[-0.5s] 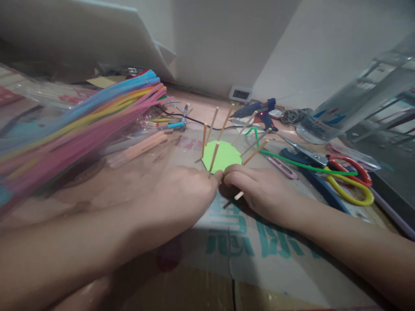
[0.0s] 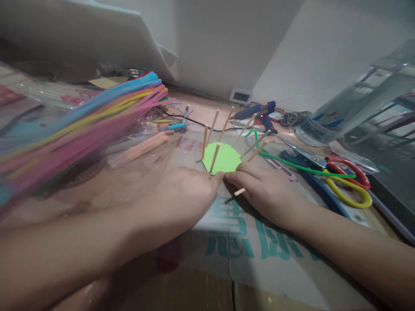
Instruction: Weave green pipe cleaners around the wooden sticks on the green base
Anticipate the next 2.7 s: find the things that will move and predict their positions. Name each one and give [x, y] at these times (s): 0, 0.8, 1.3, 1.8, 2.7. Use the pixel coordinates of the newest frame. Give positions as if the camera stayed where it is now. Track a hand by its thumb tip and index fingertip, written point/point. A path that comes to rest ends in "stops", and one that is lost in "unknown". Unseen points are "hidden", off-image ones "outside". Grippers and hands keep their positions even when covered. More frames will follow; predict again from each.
green paper base with upright sticks: [222, 158] [222, 159] [229, 167] stops
wooden stick: [235, 188] [301, 198] [295, 202] [244, 214] [259, 220]
right hand: [233, 186]/[225, 183] [278, 198]/[287, 215] [292, 210]/[278, 219] [246, 218]/[239, 214] [305, 186]/[295, 210]

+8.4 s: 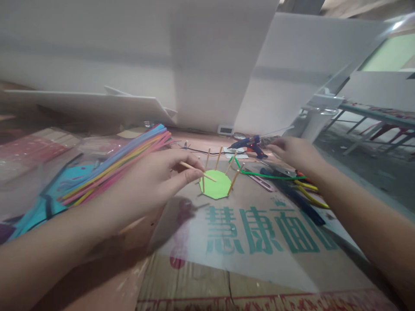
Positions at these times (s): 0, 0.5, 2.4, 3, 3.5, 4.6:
wooden stick: [198, 172] [219, 183] [225, 189] [227, 190] [225, 189] [223, 192]
left hand: [202, 172]/[202, 175] [226, 190]/[215, 185] [202, 201]/[204, 200] stops
right hand: [264, 148]/[268, 150] [220, 189]/[216, 194] [224, 197]/[223, 197] [225, 199]/[224, 199] [223, 199]/[224, 199] [237, 192]/[233, 172]

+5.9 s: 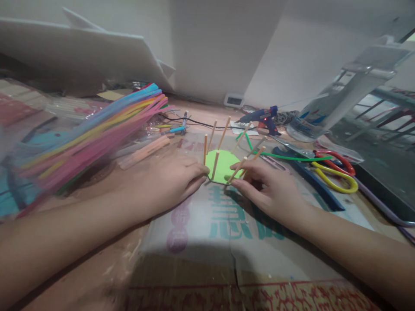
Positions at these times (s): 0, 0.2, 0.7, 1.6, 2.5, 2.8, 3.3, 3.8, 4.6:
left hand: [205, 179]/[209, 177] [205, 183]/[207, 180] [204, 166]/[205, 169] [204, 163]/[207, 161] [207, 174]/[205, 173] [201, 161]/[200, 162] [191, 176]/[203, 168] [205, 170]/[204, 170] [204, 167]/[203, 168]
right hand: [233, 180]/[231, 172] [259, 172]/[264, 169] [262, 143]/[262, 145] [253, 149]/[250, 149] [262, 145]/[260, 147] [251, 158]/[247, 155] [250, 166]/[242, 162] [241, 166]/[242, 168] [245, 163]/[243, 162]

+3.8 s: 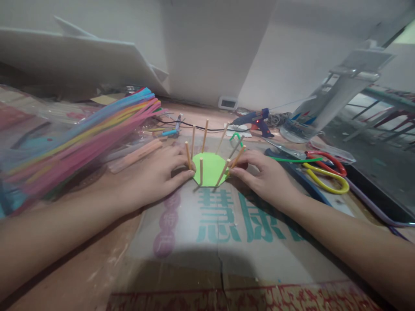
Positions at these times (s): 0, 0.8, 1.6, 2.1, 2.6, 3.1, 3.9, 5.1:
wooden stick: [189, 155] [189, 155] [189, 155] [189, 155] [189, 155] [222, 179] [221, 183] [223, 179]
right hand: [231, 168]/[232, 170] [235, 165]/[233, 164] [224, 179]/[221, 183] [232, 174]/[226, 158] [239, 183]/[227, 159] [218, 192]/[213, 183] [218, 190]/[214, 193] [217, 189]/[215, 187]

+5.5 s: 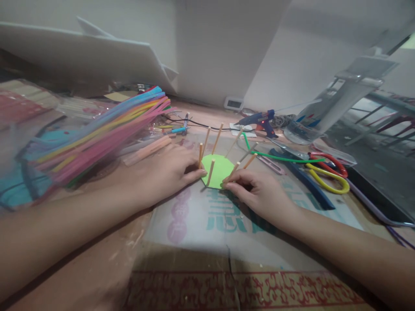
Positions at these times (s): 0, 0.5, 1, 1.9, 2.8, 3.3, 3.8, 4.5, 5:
wooden stick: [231, 175] [231, 175] [232, 176] [230, 175] [230, 174] [230, 175] [235, 176] [233, 179] [214, 170]
left hand: [205, 172]/[199, 173] [205, 173]/[199, 173] [206, 173]/[200, 173] [206, 172]/[201, 173] [205, 172]/[202, 172] [205, 172]/[201, 172] [205, 172]/[200, 173] [205, 173]/[200, 173] [200, 157]/[197, 160]
right hand: [226, 184]/[223, 187] [230, 183]/[224, 176] [229, 184]/[225, 184] [247, 185]/[231, 164] [247, 186]/[233, 161] [242, 179]/[233, 166] [228, 183]/[223, 187] [226, 184]/[222, 189] [271, 155]/[270, 158]

